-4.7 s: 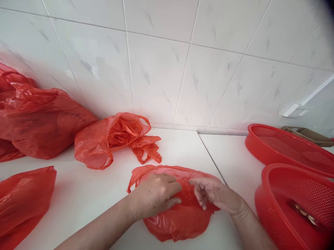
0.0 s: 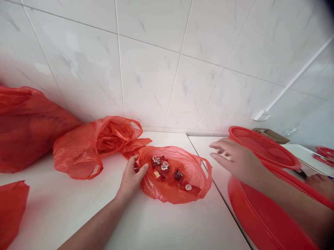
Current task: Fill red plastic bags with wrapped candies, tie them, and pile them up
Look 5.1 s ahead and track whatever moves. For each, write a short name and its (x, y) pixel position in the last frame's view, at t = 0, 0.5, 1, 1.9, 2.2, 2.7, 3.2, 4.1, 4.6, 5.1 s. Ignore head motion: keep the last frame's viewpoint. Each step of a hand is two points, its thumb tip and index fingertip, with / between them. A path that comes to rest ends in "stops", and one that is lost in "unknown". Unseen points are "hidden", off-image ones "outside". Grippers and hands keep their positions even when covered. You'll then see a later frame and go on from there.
red plastic bag: (173, 175) (172, 174) (173, 175) (175, 176) (175, 176) (173, 175) (161, 162) (176, 189) (166, 175) (172, 181)
red wrapped candy: hidden hidden (232, 165) (168, 177) (168, 177) (168, 177) hidden hidden hidden hidden
left hand: (148, 163)/(144, 157) (147, 163)/(143, 158) (146, 164)/(143, 158) (144, 166)/(143, 158) (144, 165)/(143, 159) (140, 161)/(139, 165) (113, 68)/(111, 82) (187, 170)/(187, 156) (168, 154)/(168, 156) (170, 159)/(167, 160)

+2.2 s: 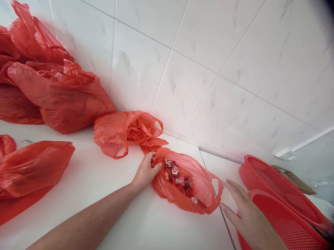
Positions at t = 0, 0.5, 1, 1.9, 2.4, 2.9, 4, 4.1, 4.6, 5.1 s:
red plastic bag: (184, 182) (183, 181) (188, 162) (192, 191) (185, 177) (187, 184) (179, 201) (170, 196) (69, 112) (43, 122)
red plastic bag: (153, 144) (153, 144) (153, 144) (153, 144) (153, 144) (153, 144) (153, 144) (153, 144) (153, 144) (159, 151)
left hand: (161, 162)/(159, 156) (159, 157)/(156, 161) (200, 86)/(188, 93) (214, 177)/(217, 166) (195, 159)/(194, 160) (194, 164)/(191, 164) (174, 194)/(188, 190) (168, 180)/(181, 181) (87, 113)/(77, 90) (158, 156)/(161, 151)
right hand: (223, 201)/(222, 184) (214, 196)/(228, 191) (267, 157)/(262, 158) (213, 152)/(204, 168) unknown

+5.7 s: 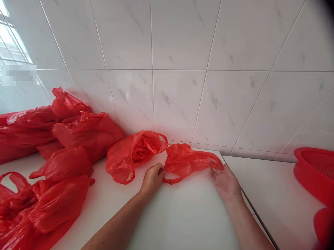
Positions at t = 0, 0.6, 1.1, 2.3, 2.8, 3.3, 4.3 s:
red plastic bag: (188, 162) (187, 168) (182, 171) (185, 176) (182, 184) (186, 188) (185, 187)
left hand: (164, 173)/(165, 174) (168, 174)/(164, 171) (165, 174)/(165, 167) (155, 155)/(155, 152) (167, 186)/(177, 178) unknown
right hand: (221, 163)/(218, 161) (199, 170)/(205, 155) (204, 173)/(202, 176) (192, 180)/(193, 178) (191, 194)/(190, 191) (200, 173)/(198, 176) (189, 189)/(187, 186)

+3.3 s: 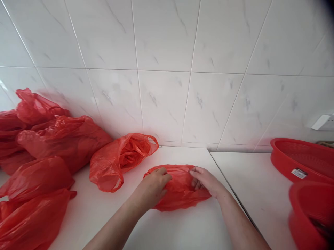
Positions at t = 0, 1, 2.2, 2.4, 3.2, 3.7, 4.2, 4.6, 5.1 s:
red plastic bag: (177, 187) (176, 187) (185, 207) (185, 208) (188, 209) (184, 211) (181, 199) (183, 197) (186, 194)
handful of wrapped candies: hidden outside hidden hidden (278, 181) (173, 198) (173, 198) (173, 198) hidden
right hand: (190, 171)/(188, 175) (180, 188)/(178, 186) unknown

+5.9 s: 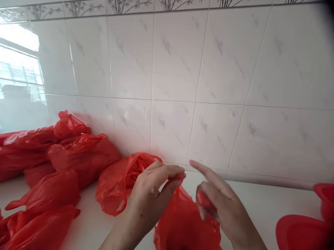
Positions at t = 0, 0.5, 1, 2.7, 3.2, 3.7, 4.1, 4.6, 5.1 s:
red plastic bag: (185, 224) (192, 240) (193, 233) hidden (97, 236) (80, 211) (78, 207) stops
red bag of spare bags: (121, 181) (121, 181) (121, 181) (121, 181) (121, 181) (121, 181) (121, 181) (142, 174) (135, 187)
left hand: (175, 180)/(184, 175) (189, 205)/(194, 196) (179, 185)/(180, 191) unknown
right hand: (201, 179)/(192, 165) (189, 175)/(193, 198) (196, 191)/(186, 200) unknown

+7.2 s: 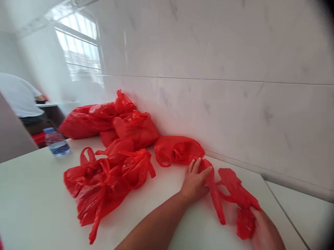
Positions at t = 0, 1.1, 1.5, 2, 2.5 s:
red plastic bag: (240, 200) (259, 220) (247, 204) (249, 226) (234, 215)
crumpled red plastic bag: (211, 184) (231, 203) stops
left hand: (210, 190)/(211, 168) (201, 194)/(207, 196) (215, 208)/(219, 210) (246, 245)/(247, 217) (196, 180)/(194, 181)
right hand: (249, 206)/(244, 201) outside (300, 243)/(286, 232) (251, 235)/(245, 225) (301, 243)/(298, 243)

